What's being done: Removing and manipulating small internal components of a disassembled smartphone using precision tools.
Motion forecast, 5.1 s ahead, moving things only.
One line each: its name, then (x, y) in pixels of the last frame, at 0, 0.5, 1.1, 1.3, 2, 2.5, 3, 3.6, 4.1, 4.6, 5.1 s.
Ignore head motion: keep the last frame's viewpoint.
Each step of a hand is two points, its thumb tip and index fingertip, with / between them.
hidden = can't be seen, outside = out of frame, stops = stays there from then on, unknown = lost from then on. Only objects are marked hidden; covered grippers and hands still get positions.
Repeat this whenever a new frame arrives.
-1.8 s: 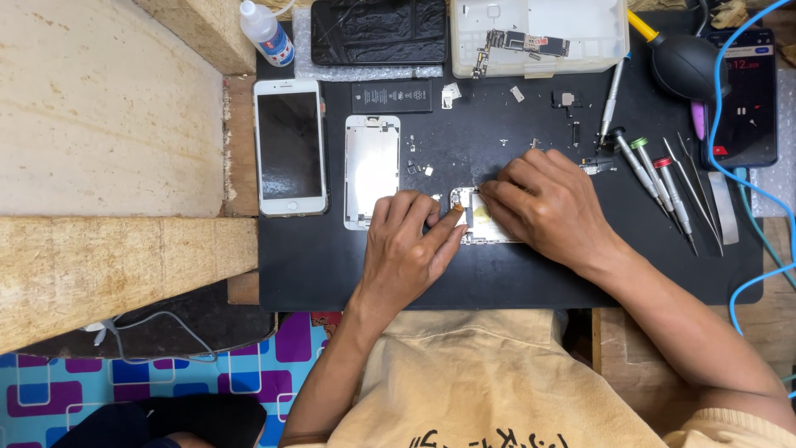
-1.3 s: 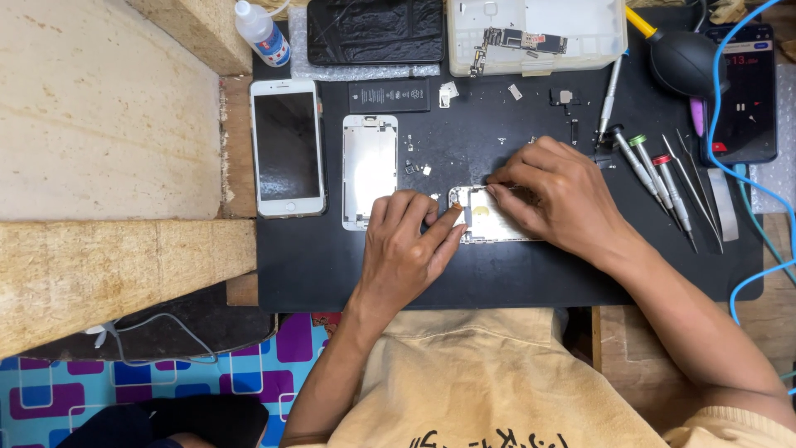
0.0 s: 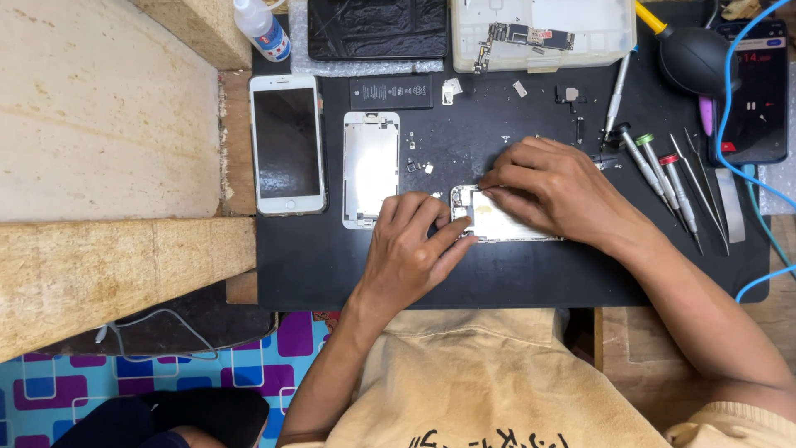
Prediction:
gold phone rear housing: (505, 213) (504, 213) (505, 214) (505, 214) (503, 213) (504, 215) (505, 214) (507, 216) (512, 217) (516, 217) (524, 222)
left hand: (472, 234)/(465, 225) (471, 231)/(464, 224) (471, 228)/(464, 219) (467, 225)/(460, 214) (467, 224)/(460, 206) (476, 233)/(458, 208) (476, 237)/(459, 208) (477, 248)/(460, 210) (479, 254)/(462, 192) (474, 244)/(462, 211) (493, 246)/(469, 218)
right hand: (485, 187)/(487, 189) (487, 192)/(492, 195) (492, 202)/(494, 201) (490, 204)/(494, 202) (488, 203)/(489, 201) (490, 195)/(489, 197) (489, 190)/(493, 192) (486, 187)/(494, 187) (532, 228)/(536, 195) (603, 220)/(611, 205) (558, 244)/(561, 224)

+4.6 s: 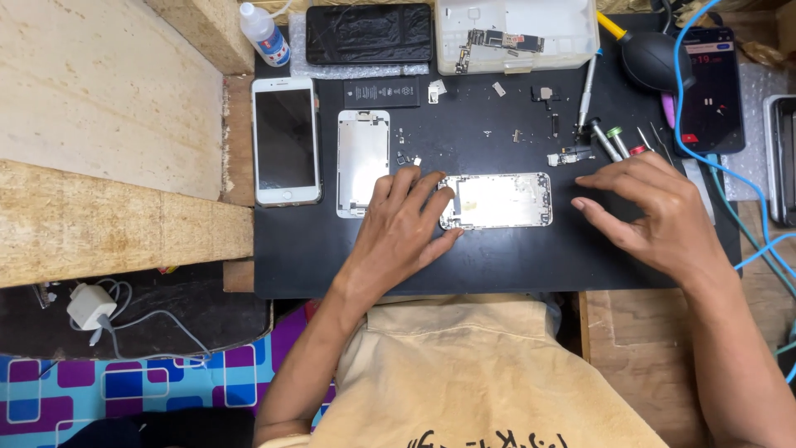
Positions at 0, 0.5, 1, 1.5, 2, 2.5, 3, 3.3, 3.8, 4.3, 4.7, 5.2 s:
red-capped precision screwdriver: (641, 157) (641, 157) (641, 157) (641, 157) (653, 169) (613, 117) (474, 83) (472, 82) (501, 65) (490, 70) (489, 71) (483, 73)
left hand: (458, 229)/(446, 196) (474, 224)/(451, 199) (461, 251)/(438, 220) (438, 227)/(437, 218) (437, 226)/(432, 213) stops
right hand: (576, 200)/(581, 186) (535, 223)/(537, 204) (530, 210)/(525, 210) (584, 191)/(590, 164) (636, 188)/(653, 184) (592, 143)/(611, 122) (469, 113)/(487, 63) (466, 113)/(485, 63) (487, 91)/(527, 23) (480, 99)/(514, 31) (481, 101)/(511, 34) (468, 116)/(504, 34)

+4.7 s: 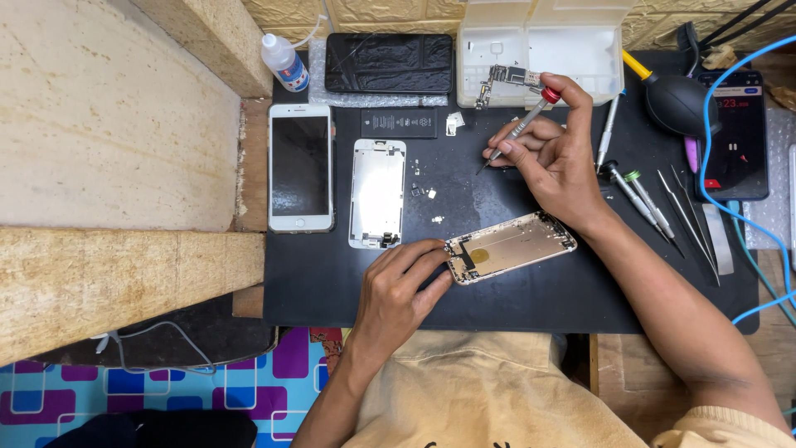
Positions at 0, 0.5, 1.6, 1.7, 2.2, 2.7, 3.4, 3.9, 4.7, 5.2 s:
red-capped precision screwdriver: (519, 128) (512, 132) (520, 141) (521, 141) (517, 141) (518, 134) (518, 125) (519, 125) (518, 124) (548, 136)
right hand: (504, 144)/(540, 82) (490, 158)/(533, 85) (496, 157)/(498, 147) (497, 157)/(498, 147) (493, 159)/(495, 147) (492, 150)/(501, 137) (489, 136)/(501, 129) (489, 137)/(501, 129) (483, 143)/(504, 137) (508, 153)/(524, 139)

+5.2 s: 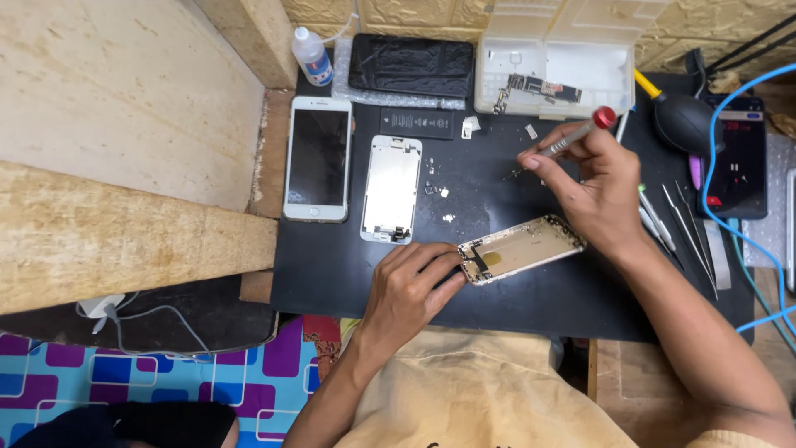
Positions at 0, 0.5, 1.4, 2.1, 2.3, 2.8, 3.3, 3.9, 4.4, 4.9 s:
red-capped precision screwdriver: (566, 141) (562, 237) (569, 252) (570, 267) (571, 265) (570, 264) (544, 247) (531, 249) stops
left hand: (466, 269)/(464, 260) (471, 272)/(466, 263) (472, 273)/(469, 265) (492, 263)/(484, 253) (491, 260)/(484, 247) (489, 259)/(484, 247) (492, 260)/(486, 246) (488, 253)/(489, 242) stops
right hand: (525, 155)/(542, 143) (530, 246)/(591, 214) (565, 254)/(588, 261) (586, 274)/(581, 268) (591, 273)/(584, 267) (589, 268)/(583, 266) (563, 248)/(560, 248) (544, 249)/(541, 244) stops

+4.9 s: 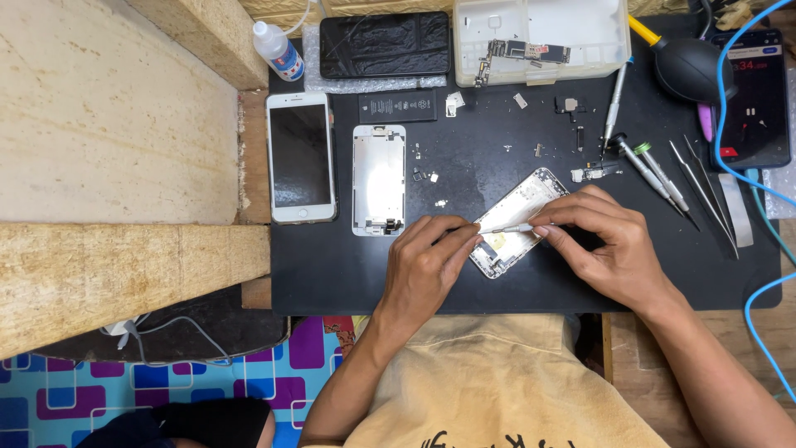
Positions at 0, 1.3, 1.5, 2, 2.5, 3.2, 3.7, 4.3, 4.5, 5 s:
gold phone rear housing: (516, 223) (528, 222) (530, 222) (534, 222) (533, 222) (529, 220) (525, 219) stops
red-capped precision screwdriver: (521, 228) (536, 237) (539, 235) (537, 237) (532, 235) (526, 241) stops
left hand: (478, 237)/(478, 226) (484, 221)/(488, 211) (485, 221)/(489, 215) (484, 222)/(491, 213) (483, 223)/(490, 214) (478, 223)/(488, 217) stops
right hand: (537, 228)/(534, 224) (551, 241)/(547, 240) (555, 240)/(552, 237) (550, 243)/(548, 240) (546, 244)/(543, 239) (535, 246)/(532, 239) (526, 254)/(527, 245) (525, 246)/(530, 243) (521, 245)/(532, 242) (518, 243)/(529, 242)

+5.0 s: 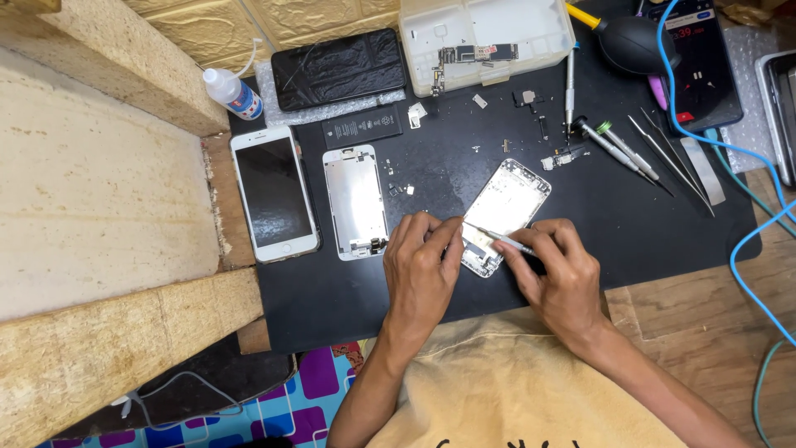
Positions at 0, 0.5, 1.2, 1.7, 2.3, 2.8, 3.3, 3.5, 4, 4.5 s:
gold phone rear housing: (501, 217) (501, 216) (500, 217) (500, 219) (487, 223) stops
red-capped precision screwdriver: (506, 240) (506, 241) (502, 240) (504, 241) (489, 201) (470, 194) (476, 194) (480, 192) stops
left hand: (454, 228)/(462, 222) (453, 229)/(460, 220) (453, 229)/(461, 220) (451, 231)/(459, 223) (456, 243)/(451, 225) stops
right hand: (502, 241)/(513, 238) (497, 238)/(512, 238) (494, 235)/(502, 240) (493, 239)/(506, 243) (479, 201)/(485, 197) (460, 197)/(462, 190) (466, 196)/(469, 189) stops

